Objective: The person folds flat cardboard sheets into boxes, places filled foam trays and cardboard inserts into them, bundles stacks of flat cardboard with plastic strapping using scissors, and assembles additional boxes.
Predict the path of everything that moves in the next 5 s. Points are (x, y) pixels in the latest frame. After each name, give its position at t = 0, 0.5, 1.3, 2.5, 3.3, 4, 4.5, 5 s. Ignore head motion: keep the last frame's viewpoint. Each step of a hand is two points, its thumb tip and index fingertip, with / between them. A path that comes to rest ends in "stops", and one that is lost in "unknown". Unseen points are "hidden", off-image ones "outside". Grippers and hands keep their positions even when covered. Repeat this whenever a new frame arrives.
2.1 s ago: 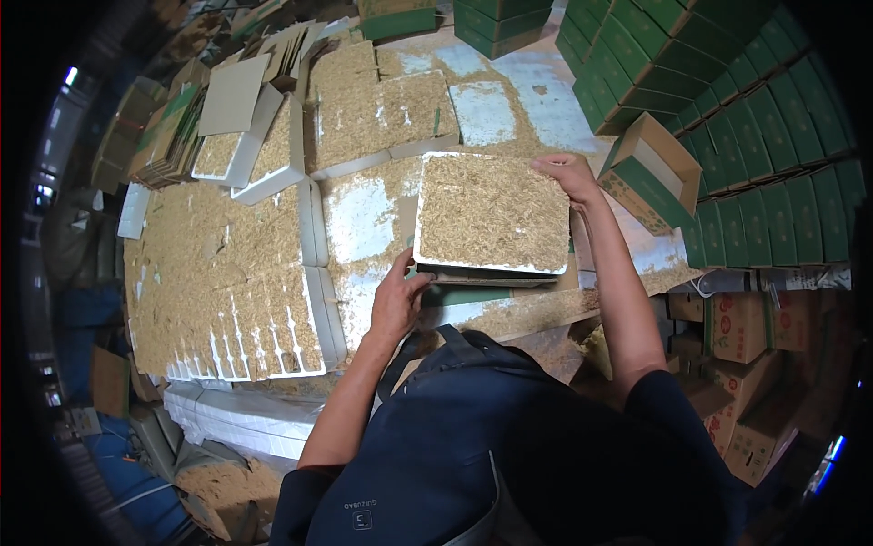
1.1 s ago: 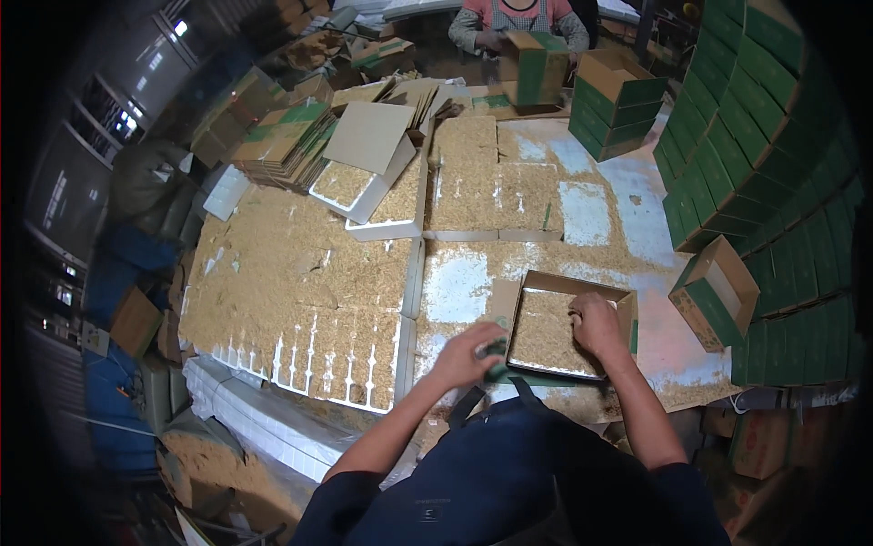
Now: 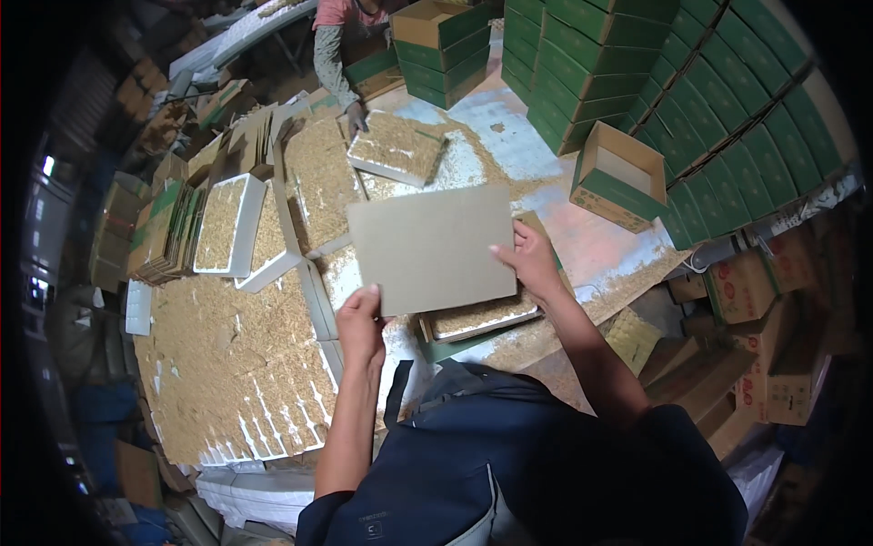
green and brown cardboard box: (484, 325) (484, 325) hidden (489, 281) (558, 250) (697, 196) (651, 166) (626, 167)
grey cardboard insert sheet: (434, 248) (479, 273) (427, 274) (285, 353) stops
brown cardboard insert sheet: hidden (516, 310) (500, 303) (489, 282) (535, 258) (686, 209) (643, 171) (622, 167)
green and brown cardboard box: (619, 176) (619, 176) (619, 176) (619, 176) (619, 176) (604, 169) (581, 179) (617, 222)
left hand: (374, 285)/(383, 289) (435, 311)/(418, 300) (371, 315)/(369, 314) (439, 301)/(424, 280) (454, 276)/(443, 253) (586, 197)/(588, 177) (588, 229)/(587, 223) (588, 240)/(590, 230)
right hand: (492, 248)/(493, 224) (523, 250)/(544, 263) (504, 260)/(503, 255) (536, 263)/(533, 254) (571, 263)/(567, 237) (709, 245)/(697, 235) (679, 207)/(670, 192) (658, 181)/(647, 185)

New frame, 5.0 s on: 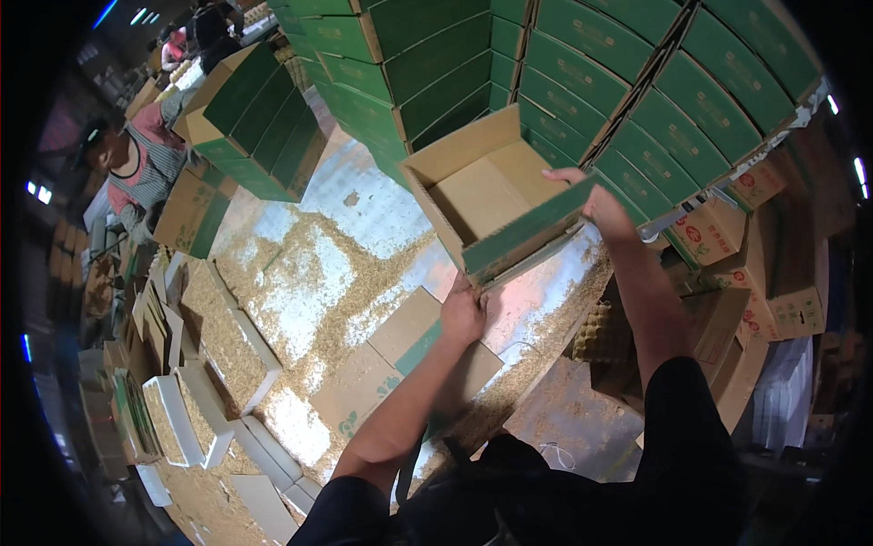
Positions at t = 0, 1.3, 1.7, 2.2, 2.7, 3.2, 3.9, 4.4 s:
green and brown cardboard box: (496, 195) (482, 182) stops
green and brown cardboard box: (402, 371) (398, 380) (402, 379) (367, 375) (368, 394) (377, 398) (357, 423) (369, 389)
green and brown cardboard box: (516, 259) (484, 237) stops
left hand: (486, 297)/(486, 282) (465, 336)/(438, 314) (380, 444)/(356, 439) (336, 450)/(324, 442) (308, 455)/(313, 448) (319, 459)/(323, 452) (310, 463)/(282, 443) (369, 434)/(327, 404)
right hand: (551, 179)/(542, 185) (528, 296)/(524, 286) (474, 337)/(473, 317) (442, 288)/(441, 295) (430, 286)/(431, 280) (451, 293)/(435, 274) (390, 395)/(354, 360) (365, 336)/(387, 290)

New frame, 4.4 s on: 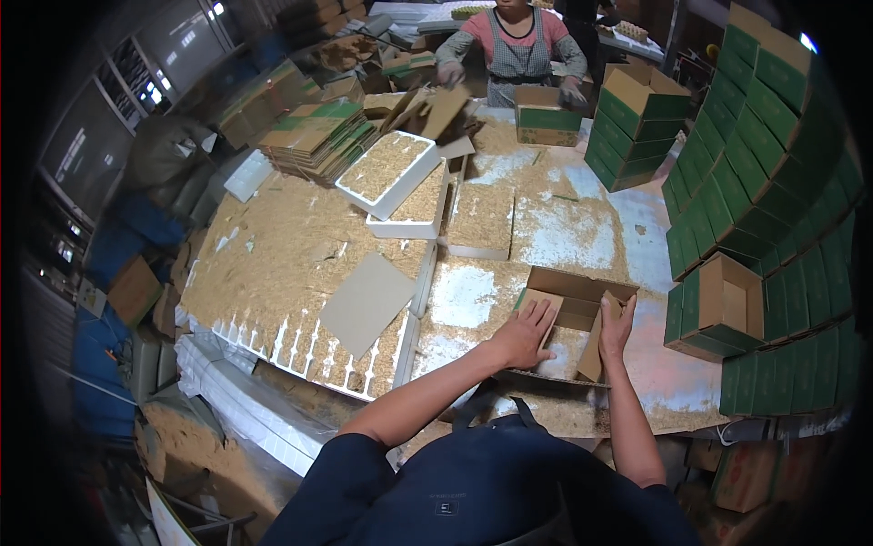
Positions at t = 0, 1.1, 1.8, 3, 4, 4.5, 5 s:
green and brown cardboard box: (573, 328) (561, 333) (549, 369) (519, 339) (533, 348) (534, 347) (521, 349)
white foam tray filled with husks: (387, 172) (387, 172) (387, 172) (387, 172) (398, 176) (518, 221) (571, 324)
left hand: (548, 349)/(551, 304) (539, 339)/(532, 293) (518, 298)/(512, 313) (470, 348)/(473, 340) (480, 344)/(479, 313) (481, 343)/(477, 314) (484, 332)/(482, 306)
right hand: (606, 301)/(635, 295) (589, 364)/(587, 348) (609, 348)/(619, 344) (484, 207)/(499, 188) (443, 162)/(445, 172) (594, 239)/(583, 245) (629, 368)/(622, 366)

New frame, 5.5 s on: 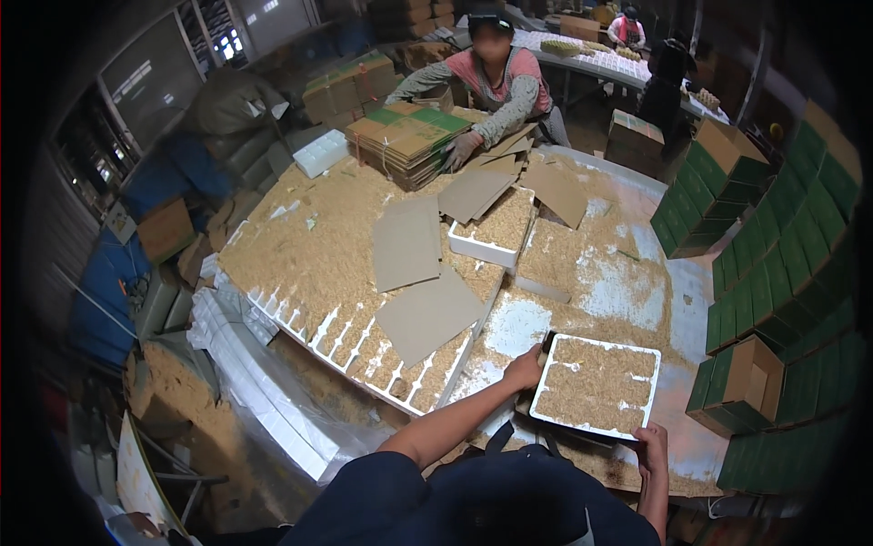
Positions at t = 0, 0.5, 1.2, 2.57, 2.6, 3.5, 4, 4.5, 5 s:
green and brown cardboard box: (580, 393) (579, 390) (583, 384) (574, 397) (576, 402) (572, 385) (565, 386) (569, 378) (664, 381)
white foam tray filled with husks: (596, 386) (592, 386) (573, 386) (578, 380) (578, 380) hidden hidden hidden hidden
grey cardboard insert sheet: hidden hidden hidden (576, 302) (591, 323) (581, 389) (573, 391) (566, 380) (655, 383)
left hand: (551, 366)/(541, 346) (550, 366)/(545, 339) (536, 368)/(542, 339) (520, 400)/(521, 385) (519, 399)/(520, 383) (544, 397)/(569, 381) (519, 359)/(519, 350) (529, 378)/(530, 356) (604, 367)/(598, 341)
right hand: (636, 431)/(630, 427) (626, 430)/(627, 433) (599, 423)/(601, 419) (600, 360)/(592, 342) (612, 384)/(607, 366) (587, 425)/(580, 418) (605, 405)/(605, 399) (583, 397)/(601, 386) (675, 407)/(678, 391)

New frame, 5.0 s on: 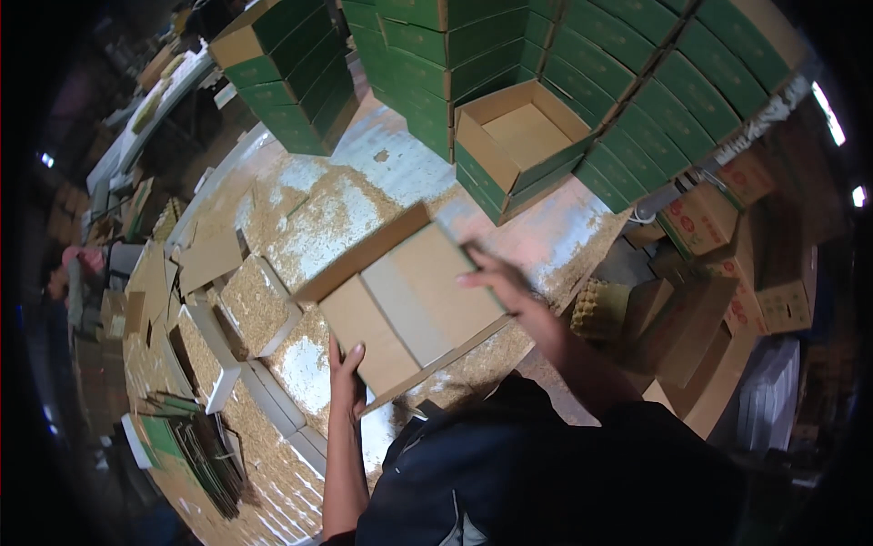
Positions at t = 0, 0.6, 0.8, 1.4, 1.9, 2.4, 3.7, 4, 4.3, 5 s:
green and brown cardboard box: (521, 138) (521, 138) (521, 138) (521, 138) (542, 181) (516, 149) stops
green and brown cardboard box: (405, 303) (527, 100) (524, 103) (513, 119) (517, 126) (512, 115) stops
green and brown cardboard box: (496, 199) (496, 199) (496, 199) (496, 199) (534, 200) (516, 170) stops
grey cardboard insert sheet: (405, 308) (544, 78) (540, 77) (533, 97) (542, 107) (518, 104) stops
left hand: (362, 346)/(343, 324) (493, 114)/(450, 122) (491, 116)/(457, 118) (468, 135)/(455, 138) (494, 155)/(477, 163) (490, 161)/(482, 169) (257, 535)/(256, 527) (180, 501)/(181, 497) (152, 445)/(164, 446) (170, 459)/(178, 454)
right hand: (459, 284)/(453, 253) (569, 78)/(555, 85) (567, 80)/(552, 91) (549, 101)/(538, 121) (581, 148)/(562, 149) (573, 178)/(563, 178) (258, 433)/(262, 435) (242, 424)/(247, 434) (233, 424)/(235, 437) (214, 441)/(207, 443)

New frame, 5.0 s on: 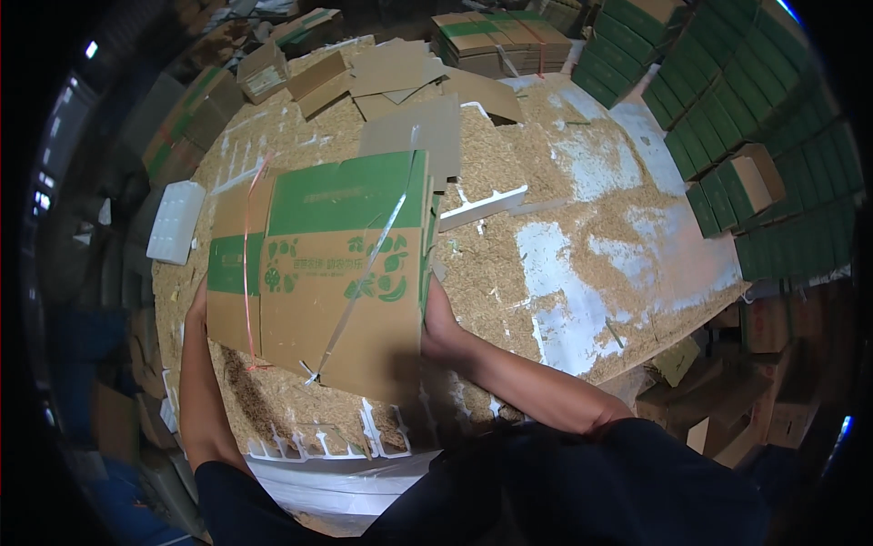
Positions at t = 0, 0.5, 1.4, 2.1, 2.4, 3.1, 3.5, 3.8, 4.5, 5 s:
strapped bundle of flat cardboard boxes: (322, 270) (308, 284) (507, 269) (680, 287) (675, 311) (653, 285) (657, 292) (670, 294) (673, 288) (666, 282)
white plastic strap: (366, 273) (366, 273) (366, 273) (366, 273) (366, 273) (366, 273) (691, 304) (703, 333) (723, 360) (703, 339)
left hand: (221, 264)/(236, 266) (207, 309)/(222, 310) (232, 342)/(250, 334) (587, 225)/(579, 246) (597, 250)/(587, 272) (556, 299)/(556, 309) (563, 303)/(567, 315) (589, 272)/(582, 275) (630, 302)/(601, 300) (639, 291)/(615, 296)
right hand: (420, 262)/(385, 261) (424, 275)/(372, 286) (600, 283)/(566, 284) (716, 324)/(702, 315) (710, 339)/(697, 331) (693, 289)/(683, 286) (693, 285)/(683, 283) (702, 302)/(694, 299) (704, 363)/(700, 365) (696, 285)/(683, 292)

